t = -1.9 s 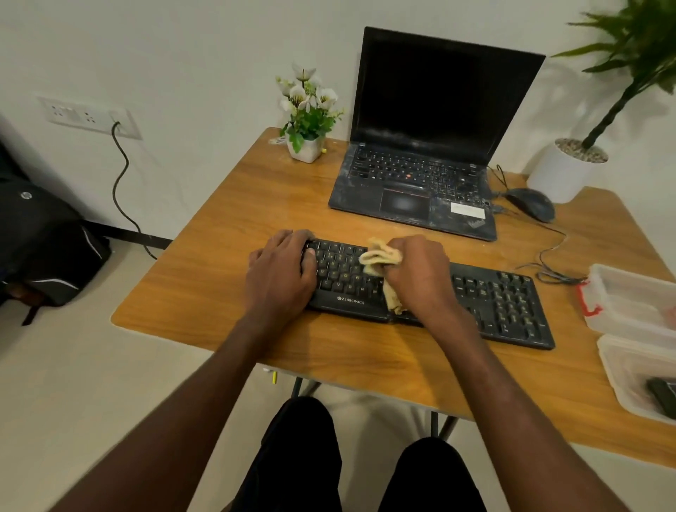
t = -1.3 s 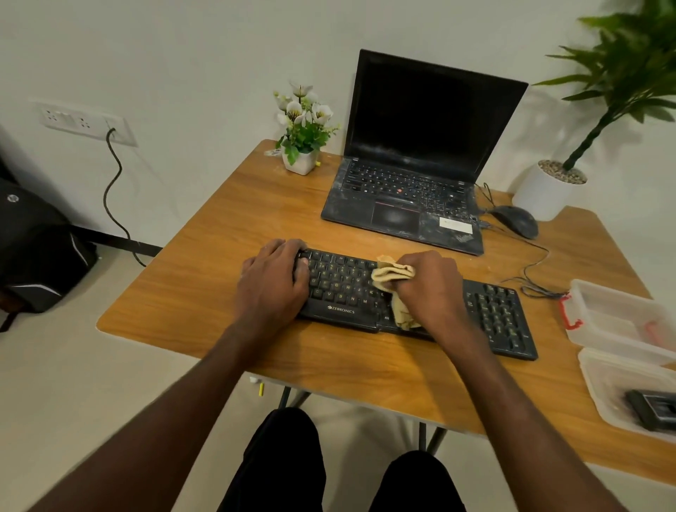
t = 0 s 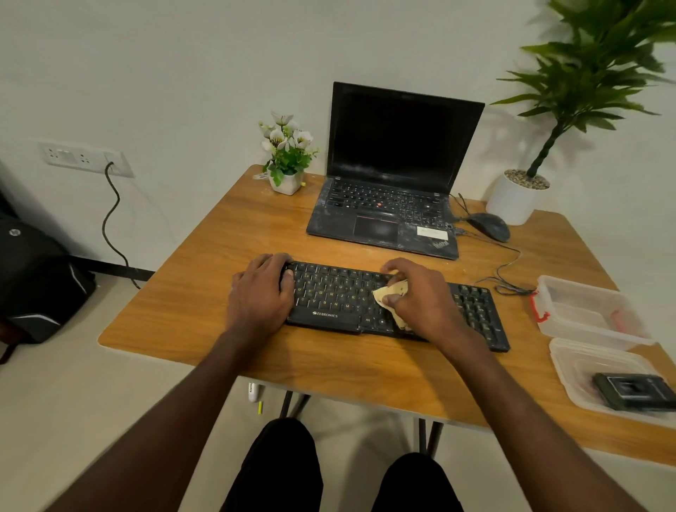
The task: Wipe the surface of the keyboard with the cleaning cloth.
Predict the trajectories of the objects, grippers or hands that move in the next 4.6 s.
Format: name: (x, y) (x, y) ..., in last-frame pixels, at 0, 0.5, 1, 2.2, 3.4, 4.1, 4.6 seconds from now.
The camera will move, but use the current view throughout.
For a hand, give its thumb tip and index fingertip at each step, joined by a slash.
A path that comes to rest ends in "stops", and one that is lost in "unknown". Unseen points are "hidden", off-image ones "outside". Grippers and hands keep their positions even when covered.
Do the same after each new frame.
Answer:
yellow cleaning cloth: (392, 300) (378, 299) (391, 301) (434, 300) (488, 317) (508, 323) (500, 324)
left hand: (288, 270)/(290, 261) (354, 280)/(352, 277) (352, 278)/(350, 277) (350, 279)/(348, 281) (352, 280)/(348, 286) stops
right hand: (383, 298)/(382, 276) (378, 301)/(369, 292) (396, 300)/(384, 295) (444, 302)/(428, 291) (503, 337)/(487, 315) (521, 330)/(509, 315) (507, 334)/(493, 326)

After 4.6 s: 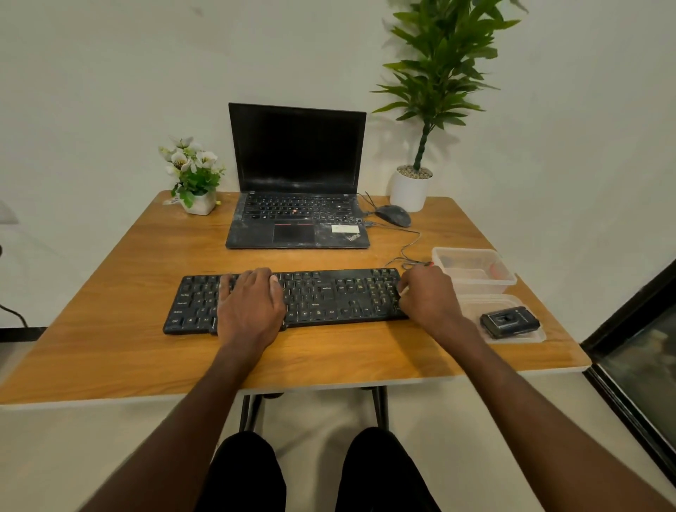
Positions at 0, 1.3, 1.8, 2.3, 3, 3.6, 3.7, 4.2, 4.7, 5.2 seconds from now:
yellow cleaning cloth: (402, 290) (174, 311) (213, 313) (220, 308) (208, 319) (233, 311) (250, 306) (234, 302) (276, 310) (252, 303)
left hand: (273, 278)/(273, 289) (197, 335)/(180, 263) (196, 336)/(180, 265) (195, 335)/(180, 267) (192, 332)/(181, 269) (193, 332)/(181, 270) (193, 332)/(181, 270) (194, 332)/(184, 270) (193, 331)/(182, 270) (211, 278)/(212, 266)
right hand: (409, 298)/(398, 294) (181, 327)/(160, 318) (221, 320)/(201, 321) (224, 307)/(203, 304) (214, 319)/(195, 310) (248, 320)/(228, 316) (267, 311)/(246, 310) (252, 307)/(232, 297) (287, 313)/(269, 303) (261, 307)/(240, 293)

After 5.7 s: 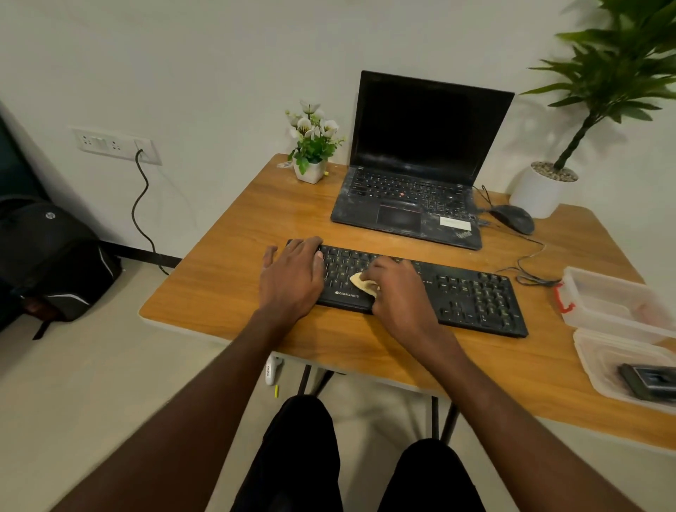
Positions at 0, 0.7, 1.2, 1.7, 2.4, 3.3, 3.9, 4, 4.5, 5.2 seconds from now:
yellow cleaning cloth: (364, 283) (415, 297) (405, 279) (414, 290) (416, 304) (446, 324) (459, 315) (451, 301) (461, 307) (431, 303)
left hand: (315, 251)/(318, 242) (318, 253)/(319, 246) (317, 254)/(321, 246) (326, 255)/(323, 246) (371, 261)/(360, 247) (365, 260)/(361, 251) (373, 262)/(359, 249) (372, 261)/(359, 251) (372, 262)/(360, 254) (374, 263)/(364, 258)
right hand: (378, 293)/(360, 275) (428, 308)/(414, 287) (413, 288)/(403, 269) (422, 297)/(414, 272) (424, 332)/(405, 322) (458, 335)/(439, 319) (472, 326)/(454, 303) (466, 319)/(448, 292) (472, 326)/(460, 298) (440, 314)/(424, 291)

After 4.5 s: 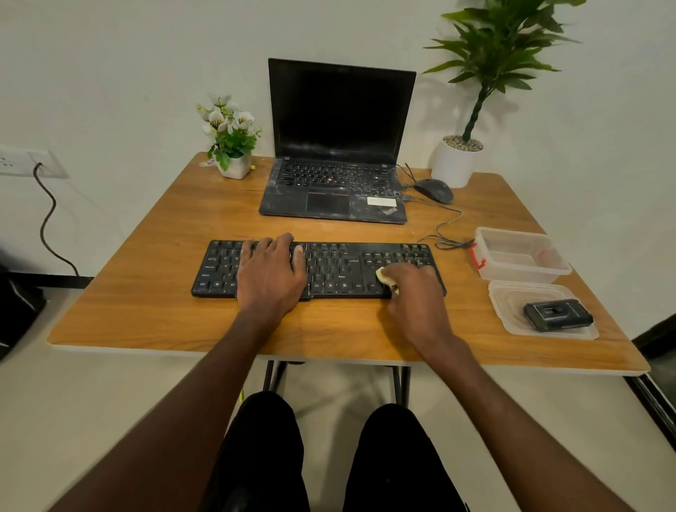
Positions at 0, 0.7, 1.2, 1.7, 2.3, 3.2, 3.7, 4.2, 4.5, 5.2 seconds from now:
yellow cleaning cloth: (386, 278) (357, 278) (389, 280) (403, 284) (397, 298) (412, 285) (446, 285) (443, 293) (402, 298) (472, 296)
left hand: (298, 248)/(289, 242) (300, 248)/(293, 245) (303, 249)/(290, 241) (352, 260)/(346, 248) (371, 261)/(359, 249) (375, 260)/(357, 246) (375, 261)/(357, 242) (374, 260)/(355, 244) (369, 259)/(357, 247) (406, 278)/(402, 257)
right hand: (397, 294)/(384, 269) (366, 287)/(349, 268) (399, 291)/(388, 271) (415, 295)/(400, 273) (404, 308)/(385, 292) (422, 296)/(403, 277) (450, 293)/(438, 274) (448, 301)/(443, 289) (407, 308)/(390, 293) (477, 295)/(466, 277)

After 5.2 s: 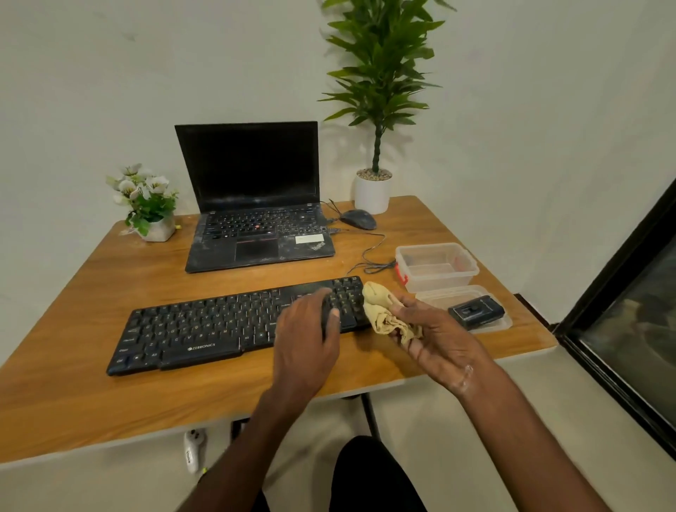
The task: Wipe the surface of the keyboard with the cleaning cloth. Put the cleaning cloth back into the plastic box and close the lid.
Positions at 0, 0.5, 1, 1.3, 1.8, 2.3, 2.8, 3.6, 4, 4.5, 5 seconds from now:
black external keyboard: (248, 323) (248, 323) (248, 323) (253, 320) (251, 315) (264, 231) (265, 220) stops
yellow cleaning cloth: (387, 314) (433, 305) (454, 309) (454, 309) (454, 309) (454, 309) (454, 309) (454, 309) (454, 309) (444, 307) (456, 289)
left hand: (331, 309)/(325, 290) (351, 323)/(346, 303) (249, 313)/(234, 297) (167, 335)/(129, 336) (155, 323)/(125, 320) (191, 253)/(164, 234) (201, 239)/(182, 221) (246, 255)/(241, 230) (350, 301)/(352, 274) (406, 306)/(406, 280) (398, 297)/(404, 280)
right hand: (391, 312)/(383, 296) (442, 313)/(438, 297) (343, 301)/(349, 282) (324, 298)/(339, 291) (343, 292)/(355, 278) (345, 224)/(352, 211) (335, 216)/(337, 205) (306, 238)/(300, 220) (393, 274)/(381, 257) (437, 323)/(450, 286) (471, 271)/(463, 282)

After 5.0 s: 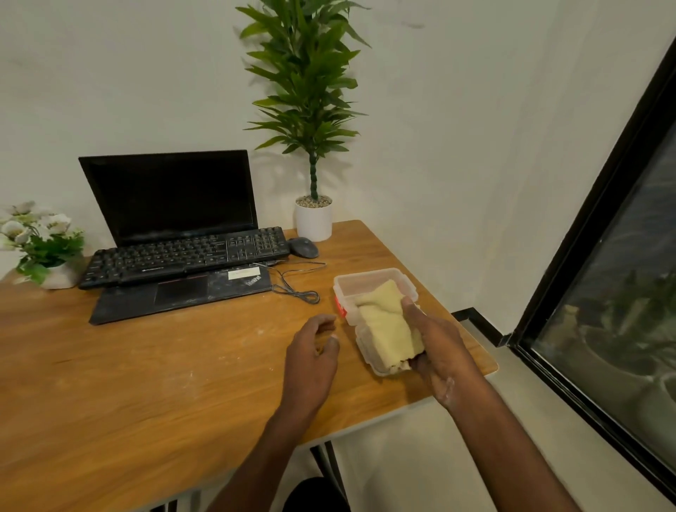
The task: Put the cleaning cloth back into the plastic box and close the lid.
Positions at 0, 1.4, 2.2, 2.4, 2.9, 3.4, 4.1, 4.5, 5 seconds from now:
yellow cleaning cloth: (389, 322) (367, 298) (367, 298) (367, 298) hidden hidden hidden hidden hidden
small black rectangular device: (422, 339) (422, 339) (414, 312) (387, 289) (364, 302) (374, 301) stops
clear plastic lid: (393, 348) (393, 348) (393, 348) (393, 348) (393, 348) (402, 346) (386, 273) (376, 285) (375, 294)
left hand: (333, 334)/(338, 315) (349, 289)/(347, 290) (359, 317)/(341, 289) (358, 315)/(341, 287) (360, 319)/(343, 291) (361, 341)/(355, 349) (338, 295)/(337, 289) (339, 311)/(337, 291) (334, 298)/(338, 293)
right hand: (402, 301)/(397, 312) (385, 289)/(385, 286) (425, 326)/(412, 299) (390, 300)/(382, 278) (374, 308)/(365, 295) (438, 330)/(444, 341) (436, 264)/(434, 253) (424, 285)/(418, 277) (417, 294)/(416, 289)

